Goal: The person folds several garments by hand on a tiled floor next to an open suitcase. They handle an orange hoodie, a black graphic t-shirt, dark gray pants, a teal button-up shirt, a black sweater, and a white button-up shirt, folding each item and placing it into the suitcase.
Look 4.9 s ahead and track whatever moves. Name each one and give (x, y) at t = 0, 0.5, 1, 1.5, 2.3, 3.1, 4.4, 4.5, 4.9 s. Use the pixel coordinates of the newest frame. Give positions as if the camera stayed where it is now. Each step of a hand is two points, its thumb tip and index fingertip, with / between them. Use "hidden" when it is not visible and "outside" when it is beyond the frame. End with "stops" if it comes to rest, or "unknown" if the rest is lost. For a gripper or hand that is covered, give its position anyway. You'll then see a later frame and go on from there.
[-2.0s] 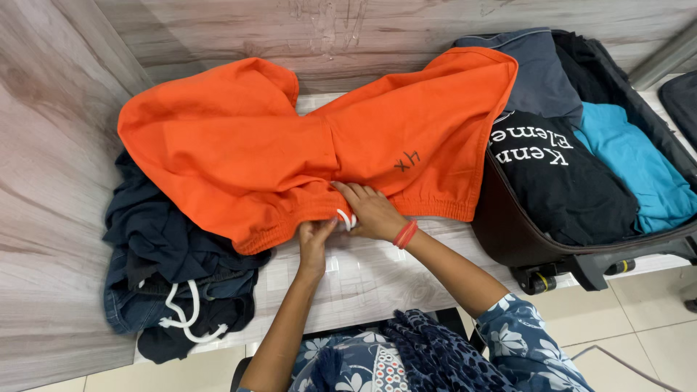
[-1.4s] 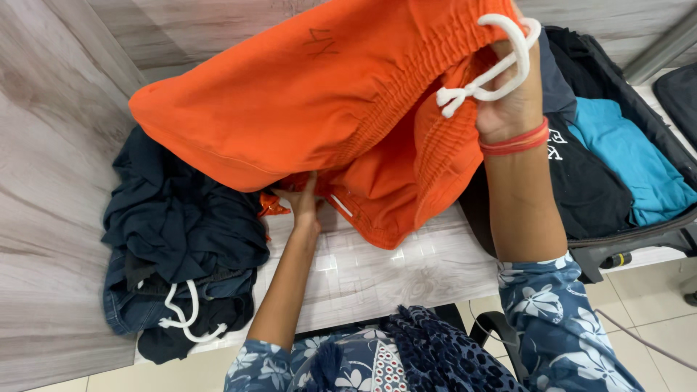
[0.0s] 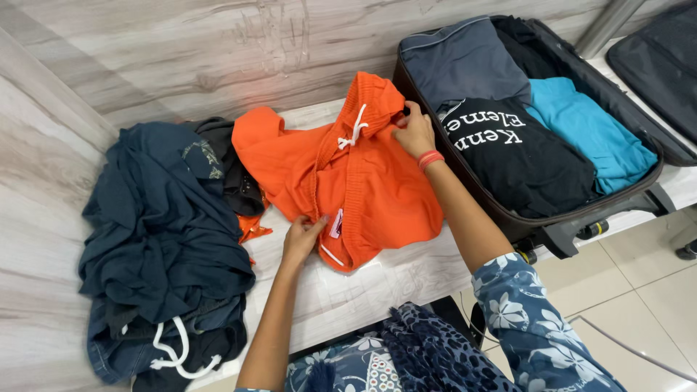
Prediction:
orange sweatpants with white drawstring: (348, 180) (333, 211) (287, 117) (289, 177) (308, 193) (317, 198) (327, 182) (325, 185) (334, 184)
left hand: (321, 221)/(301, 215) (251, 188)/(268, 181) (160, 151)/(132, 132) (309, 208)/(299, 199) (243, 210)/(251, 209) (324, 254)/(299, 238) (326, 237)/(290, 227) (319, 229)/(284, 225) (270, 192)/(272, 185)
right hand: (389, 133)/(405, 98) (378, 174)/(392, 161) (419, 89)/(390, 86) (355, 193)/(345, 187) (408, 139)/(398, 139) (396, 228)/(407, 218) (357, 188)/(375, 181) (357, 187)/(372, 179) (366, 182)/(363, 134)

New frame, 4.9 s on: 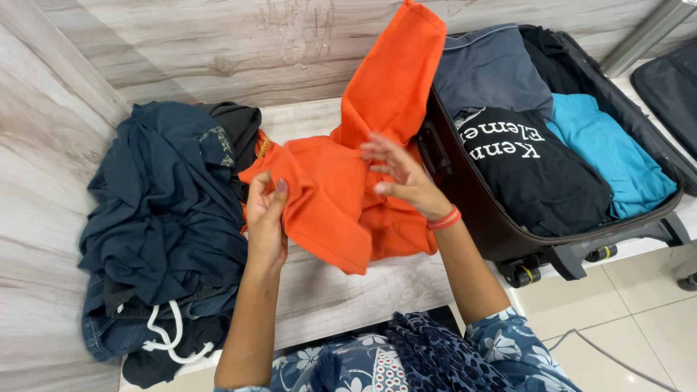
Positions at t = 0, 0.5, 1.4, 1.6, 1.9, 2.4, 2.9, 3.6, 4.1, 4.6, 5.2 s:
orange sweatpants with white drawstring: (348, 180) (356, 174) (283, 185) (316, 164) (305, 167) (280, 179) (82, 94) (167, 90) (197, 90) (216, 104) (216, 104)
left hand: (283, 182)/(284, 176) (349, 185)/(334, 160) (159, 142)/(155, 126) (274, 166)/(200, 151) (363, 263)/(311, 219) (284, 226)/(291, 215) outside (185, 108)/(150, 76) (184, 98)/(158, 82) (452, 120)/(453, 79) (545, 119)/(516, 92)
right hand: (382, 181)/(383, 132) (373, 174)/(364, 169) (429, 136)/(430, 132) (415, 149)/(422, 138) (367, 173)/(387, 147) (321, 140)/(350, 125) (347, 51)/(351, 40) (267, 140)/(241, 102) (258, 138)/(249, 108) (475, 60)/(482, 54) (585, 95)/(578, 104)

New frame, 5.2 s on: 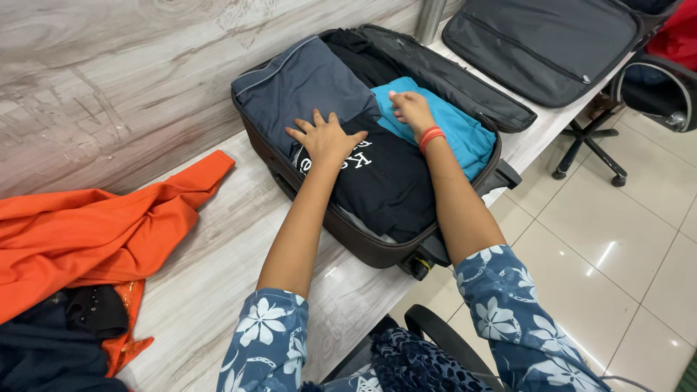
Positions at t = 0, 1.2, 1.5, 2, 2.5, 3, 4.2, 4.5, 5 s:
black graphic t-shirt: (376, 180) (257, 236) (228, 313) (246, 282) (216, 298) (208, 318) (214, 328) (216, 329) (214, 334)
left hand: (363, 136)/(330, 119) (219, 268)/(205, 232) (184, 338)/(110, 335) (266, 302)/(233, 280) (142, 377)/(139, 331) (213, 327)/(178, 309) (144, 337)/(86, 363) (232, 359)/(176, 348) (247, 375)/(236, 349)
right hand: (391, 96)/(392, 103) (246, 202)/(237, 172) (237, 260)/(243, 232) (267, 262)/(281, 247) (182, 307)/(178, 303) (233, 283)/(231, 270) (236, 317)/(232, 268) (256, 295)/(258, 286) (180, 316)/(191, 304)

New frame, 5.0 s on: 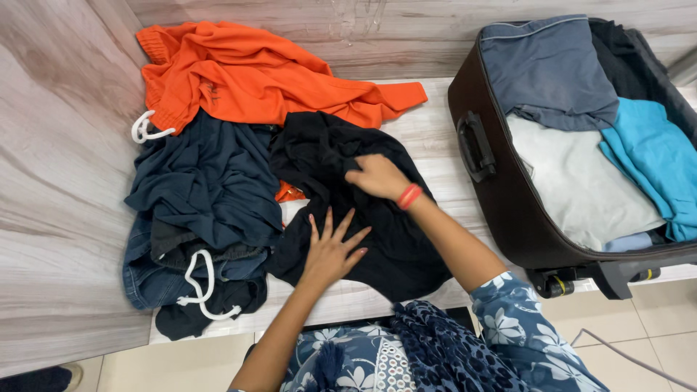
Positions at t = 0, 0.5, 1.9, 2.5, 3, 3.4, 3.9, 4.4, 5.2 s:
black graphic t-shirt: (354, 207) (391, 173) (331, 133) (353, 157) (349, 163) (346, 160) (357, 149) (359, 155) (339, 152)
left hand: (366, 252)/(367, 228) (315, 225)/(317, 205) (207, 84)/(132, 7) (340, 212)/(335, 197) (317, 217)/(304, 215) (314, 204)/(296, 200) (331, 220)/(337, 198) (343, 185)/(331, 171) (266, 191)/(244, 181)
right hand: (350, 175)/(358, 173) (494, 82)/(490, 69) (450, 39)/outside (421, 163)/(423, 162) (423, 210)/(431, 185) (394, 228)/(404, 205) (350, 202)/(351, 193) (382, 200)/(370, 191) (462, 108)/(455, 96)

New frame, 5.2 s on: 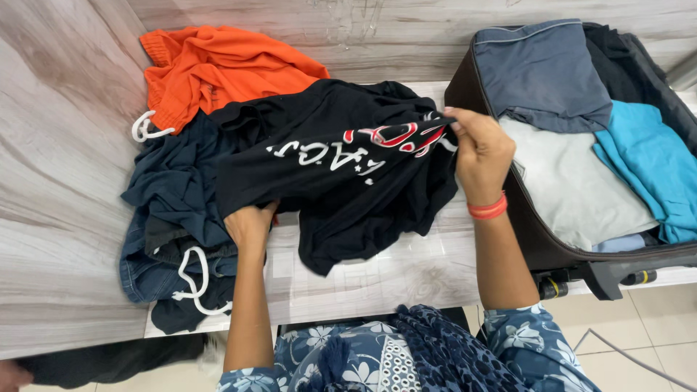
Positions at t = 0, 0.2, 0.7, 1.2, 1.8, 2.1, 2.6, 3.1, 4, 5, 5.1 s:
black graphic t-shirt: (343, 163) (374, 151) (317, 175) (349, 177) (313, 172) (334, 187) (312, 181) (310, 121) (312, 223) (192, 169) (173, 158)
left hand: (274, 200)/(253, 191) (240, 184)/(234, 174) (121, 135)/(85, 135) (262, 213)/(240, 185) (168, 143)/(172, 127) (232, 178)/(211, 160) (166, 153)/(171, 168) (207, 146)/(152, 118) (254, 208)/(239, 156) (167, 239)/(122, 223) (155, 222)/(108, 206)
right hand: (458, 122)/(451, 110) (551, 94)/(542, 90) (500, 124)/(517, 102) (456, 118)/(453, 124) (445, 148)/(442, 142) (512, 125)/(504, 109) (489, 123)/(476, 123) (574, 114)/(561, 109) (395, 241)/(381, 190) (240, 125)/(217, 89) (218, 119)/(194, 84)

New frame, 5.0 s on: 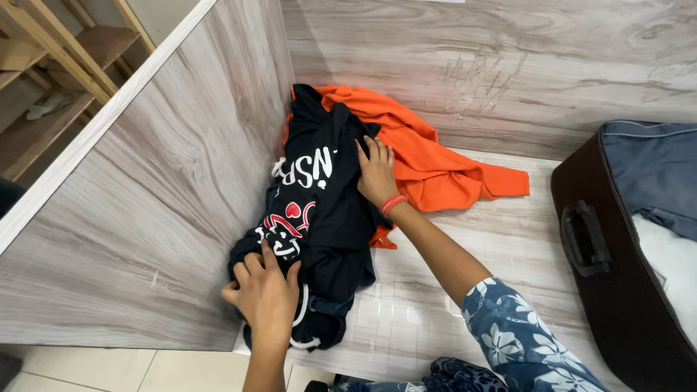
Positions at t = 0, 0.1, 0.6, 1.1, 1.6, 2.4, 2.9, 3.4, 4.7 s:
dark gray pants with light piping: (659, 174) (659, 174) (659, 174) (659, 174) (695, 182) outside outside (499, 276) (481, 263)
left hand: (293, 263)/(263, 239) (297, 247)/(267, 224) (310, 209)/(290, 192) (375, 269)/(353, 241) outside outside outside (490, 347)/(501, 312) (420, 236)/(432, 241)
right hand: (363, 172)/(356, 138) (353, 164)/(345, 132) (300, 183)/(297, 152) (452, 189)/(447, 170) outside outside outside (556, 320)/(568, 317) (564, 290)/(563, 277)

